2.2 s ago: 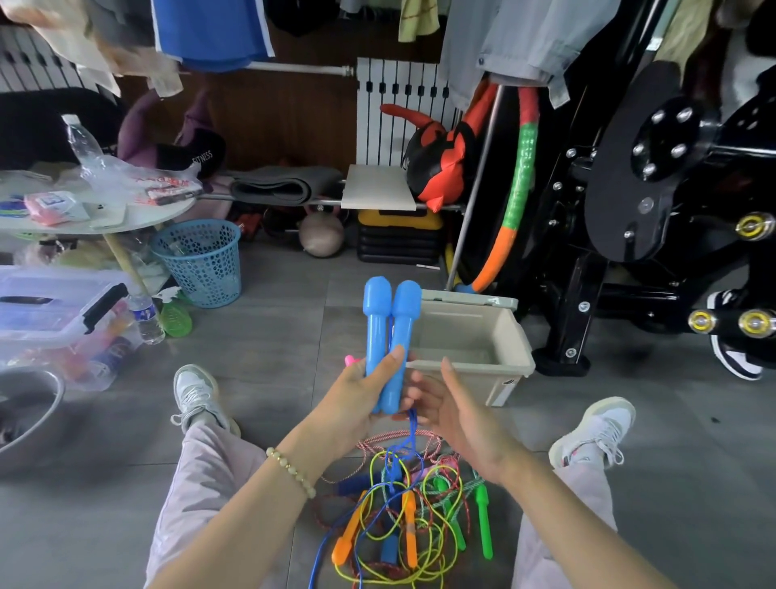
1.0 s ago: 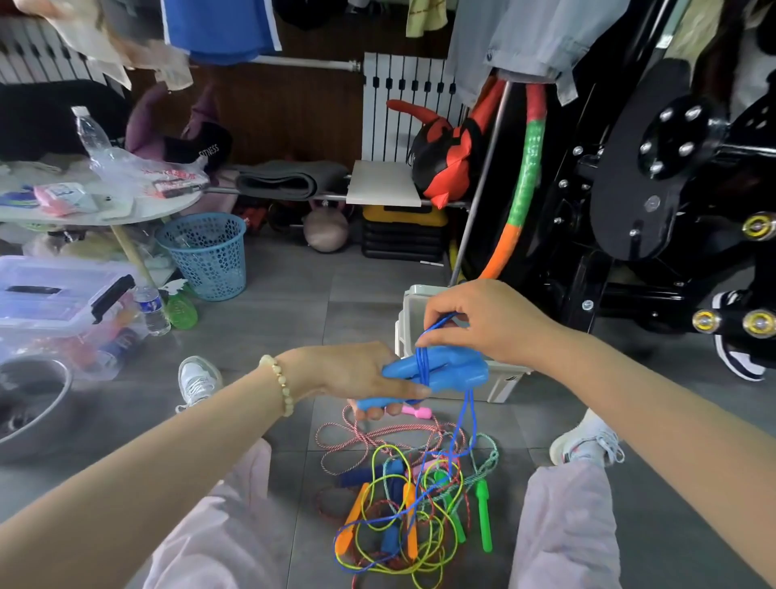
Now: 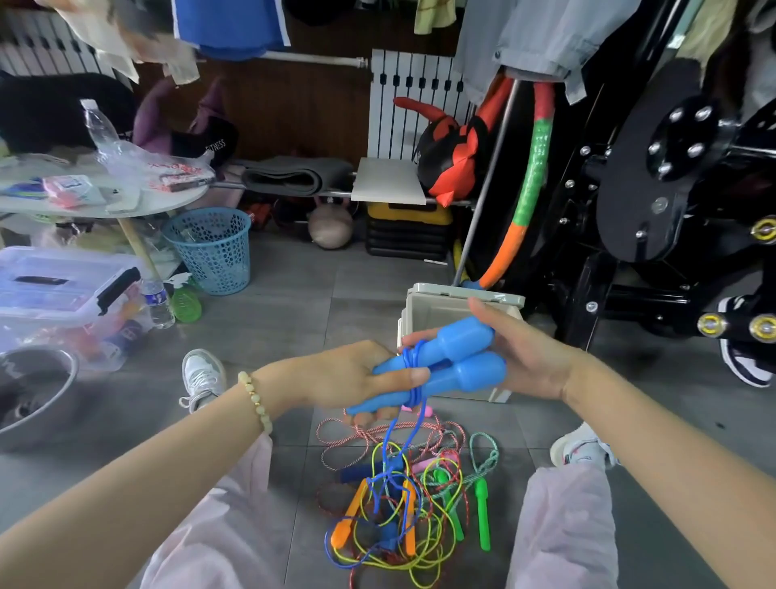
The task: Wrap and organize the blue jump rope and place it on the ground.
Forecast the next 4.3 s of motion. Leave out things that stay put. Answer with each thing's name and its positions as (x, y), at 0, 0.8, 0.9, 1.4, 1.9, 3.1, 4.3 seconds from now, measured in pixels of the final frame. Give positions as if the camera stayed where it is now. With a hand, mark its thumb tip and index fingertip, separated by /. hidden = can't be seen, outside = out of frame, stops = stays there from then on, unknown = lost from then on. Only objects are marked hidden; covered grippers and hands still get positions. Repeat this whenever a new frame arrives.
light blue jump rope: (422, 372) (392, 344) (392, 341) (385, 327) (380, 350) (420, 398) (402, 356)
left hand: (430, 371)/(400, 409) (401, 336)/(392, 376) (399, 334)/(391, 374) (394, 324)/(383, 358) (392, 346)/(381, 373) (430, 397)/(383, 402) (405, 341)/(387, 386)
right hand: (457, 304)/(406, 345) (406, 374)/(395, 359) (411, 363)/(400, 354) (421, 341)/(413, 350) (409, 349)/(403, 344) (403, 363)/(440, 368) (407, 364)/(393, 355)

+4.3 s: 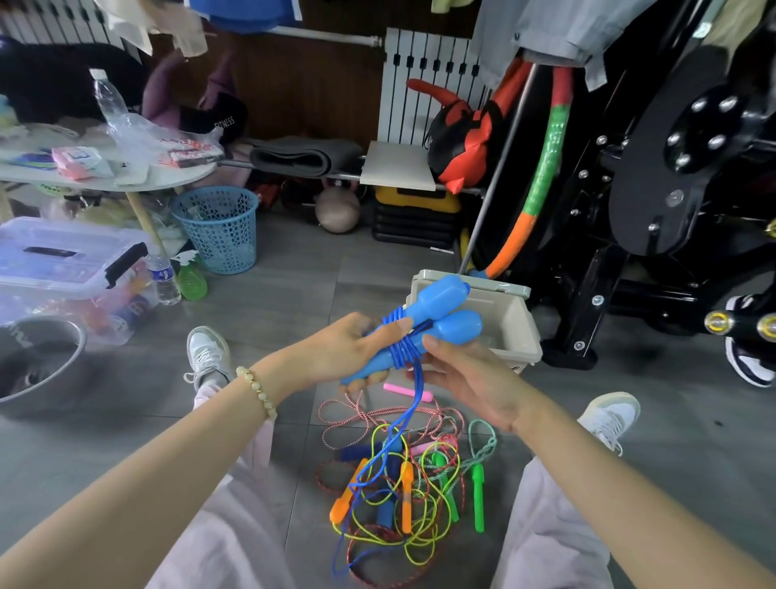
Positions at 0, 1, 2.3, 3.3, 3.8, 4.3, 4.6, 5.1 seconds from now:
light blue jump rope: (410, 335) (394, 320) (394, 349) (404, 379) (389, 377) (391, 368) (388, 355) (385, 325)
left hand: (413, 320)/(393, 364) (399, 315)/(389, 325) (413, 359)/(389, 360) (410, 381)/(390, 379) (394, 372)/(371, 388) (402, 364)/(414, 334) (401, 348)/(395, 356) (396, 314)/(385, 330)
right hand: (415, 342)/(400, 334) (421, 325)/(416, 350) (424, 344)/(421, 325) (405, 336)/(414, 345) (422, 348)/(381, 342) (420, 355)/(389, 347) (401, 376)/(400, 360) (405, 346)/(394, 359)

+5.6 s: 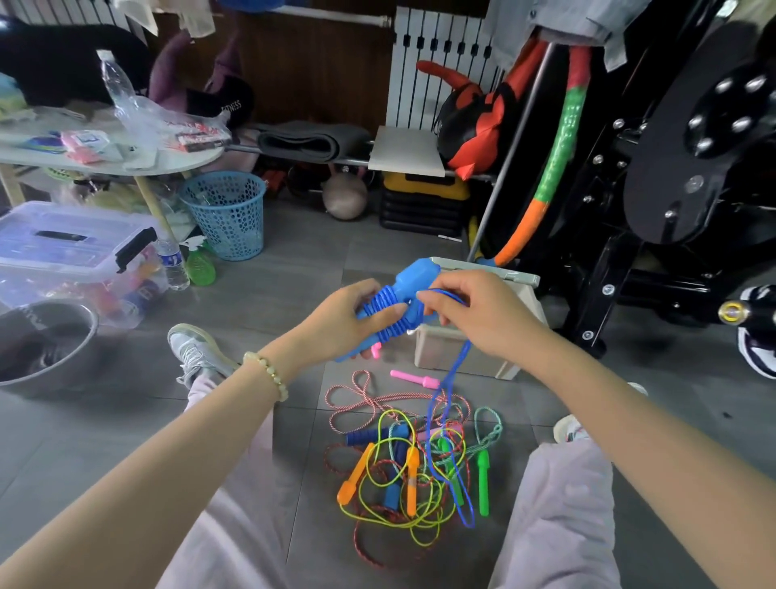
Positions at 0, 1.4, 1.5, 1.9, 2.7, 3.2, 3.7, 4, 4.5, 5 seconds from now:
light blue jump rope: (393, 310) (408, 365) (401, 355) (385, 321) (386, 298) (401, 333) (406, 349) (406, 352) (405, 359) (389, 336)
left hand: (402, 307)/(385, 315) (421, 355)/(394, 368) (413, 347)/(399, 366) (394, 303)/(407, 283) (393, 276)/(384, 300) (405, 299)/(394, 336) (438, 360)/(400, 354) (431, 356)/(406, 350) (421, 373)/(405, 329) (411, 331)/(418, 290)
right hand: (416, 294)/(426, 315) (419, 308)/(409, 322) (422, 295)/(403, 322) (405, 327)/(386, 332) (411, 328)/(419, 329) (408, 319)/(418, 314) (407, 340)/(435, 346) (411, 334)/(423, 325) (400, 333)/(421, 318) (419, 312)/(385, 322)

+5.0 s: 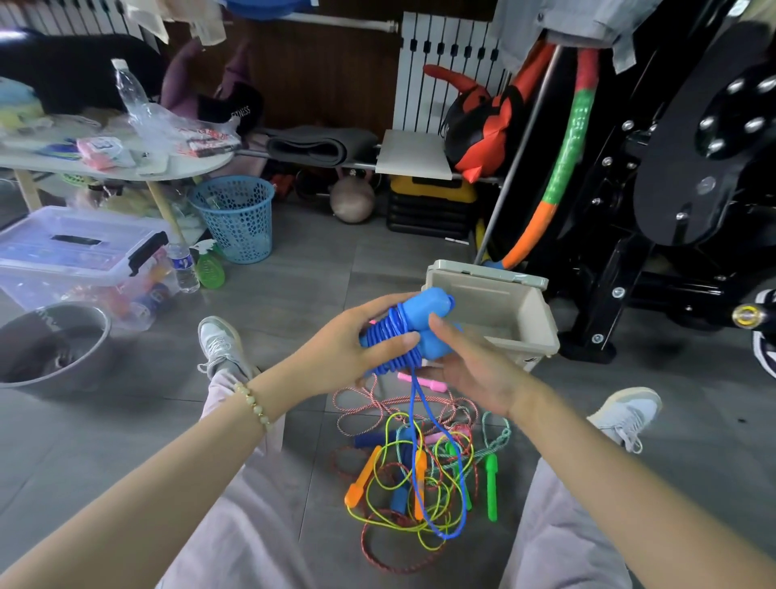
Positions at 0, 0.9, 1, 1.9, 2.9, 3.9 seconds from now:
light blue jump rope: (398, 339) (375, 315) (378, 332) (413, 361) (406, 364) (381, 301)
left hand: (420, 334)/(426, 293) (386, 315)/(377, 327) (389, 332)/(382, 344) (427, 357)/(395, 360) (413, 356)/(430, 307) (386, 289)/(362, 300)
right hand: (428, 316)/(394, 325) (398, 362)/(406, 368) (396, 340)/(406, 348) (394, 325)/(425, 326) (421, 328)/(394, 340) (405, 339)/(401, 339)

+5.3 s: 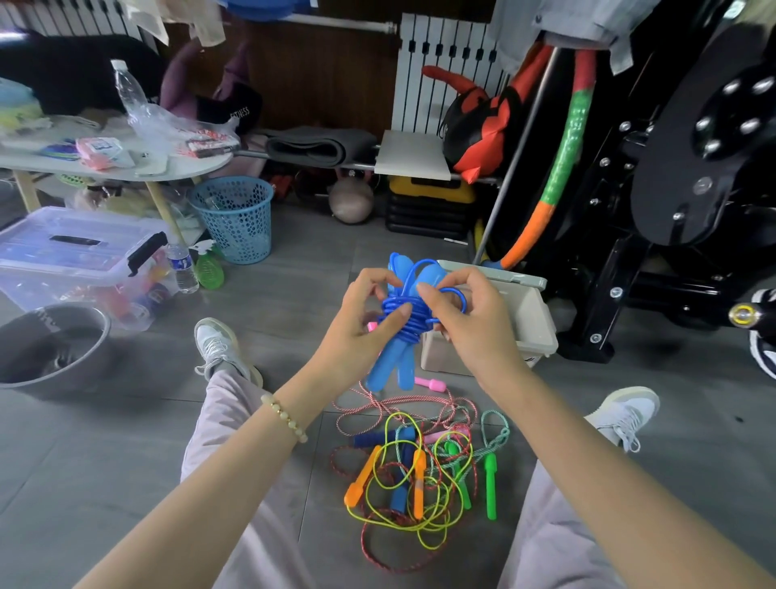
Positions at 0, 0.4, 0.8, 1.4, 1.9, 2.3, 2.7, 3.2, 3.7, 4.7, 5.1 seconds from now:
light blue jump rope: (405, 318) (408, 328) (397, 327) (399, 332) (394, 338) (390, 353) (390, 352) (374, 351) (371, 355) (358, 335) (354, 322)
left hand: (407, 304)/(406, 293) (414, 317)/(417, 308) (406, 310)/(407, 306) (394, 308)/(400, 312) (395, 315)/(388, 317) (392, 318)/(376, 326) (384, 328)/(376, 330) (373, 326)/(389, 342) (381, 327)/(385, 340) (349, 304)/(366, 324) (351, 304)/(352, 318)
right hand: (424, 281)/(435, 295) (419, 275)/(426, 310) (416, 301)/(403, 299) (420, 300)/(416, 298) (411, 309)/(403, 294) (398, 330)/(400, 328) (408, 329)/(402, 331) (382, 339)/(385, 355) (389, 345)/(398, 343) (355, 341)/(374, 356) (344, 341)/(351, 343)

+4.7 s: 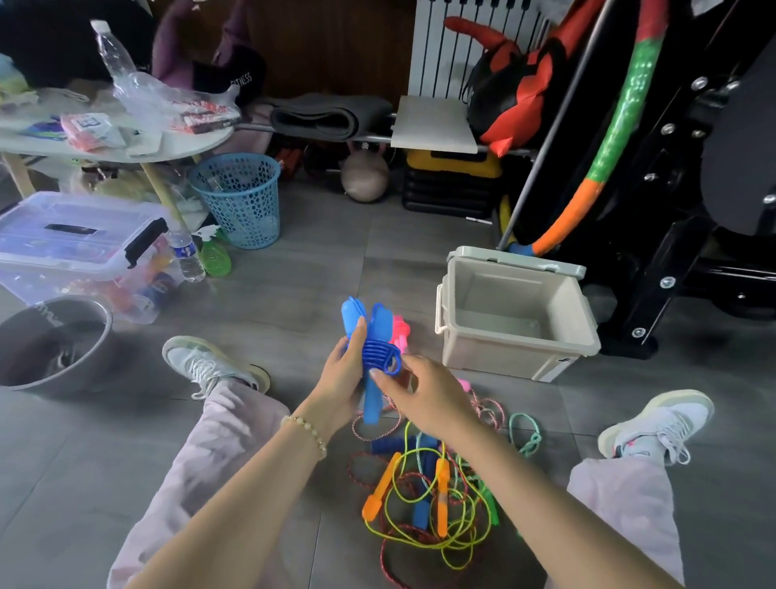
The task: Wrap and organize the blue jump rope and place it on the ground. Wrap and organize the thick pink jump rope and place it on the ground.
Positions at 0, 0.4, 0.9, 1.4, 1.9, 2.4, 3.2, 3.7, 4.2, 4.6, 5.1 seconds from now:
light blue jump rope: (377, 355) (370, 327) (373, 328) (367, 339) stops
thick pink jump rope with braided cord: (464, 387) (464, 387) (464, 387) (464, 387) (446, 361) (447, 372) (468, 393) (382, 274) (451, 357) (397, 322) (444, 301)
left hand: (365, 318)/(385, 338) (367, 306)/(368, 320) (341, 356)/(333, 357) (363, 374)/(358, 376) (402, 366)/(397, 355) (471, 330)/(463, 350) (524, 377)/(523, 374) (417, 229)/(423, 230) (506, 349)/(507, 367) (454, 292)/(438, 305) (499, 278)/(500, 278)
right hand: (374, 368)/(396, 383) (360, 350)/(367, 350) (372, 343)/(377, 353) (404, 354)/(404, 355) (447, 375)/(453, 378) (492, 325)/(487, 326) (529, 305)/(532, 313) (499, 421)/(479, 432) (515, 308)/(477, 314) (492, 378)/(473, 376) (505, 353)/(471, 354)

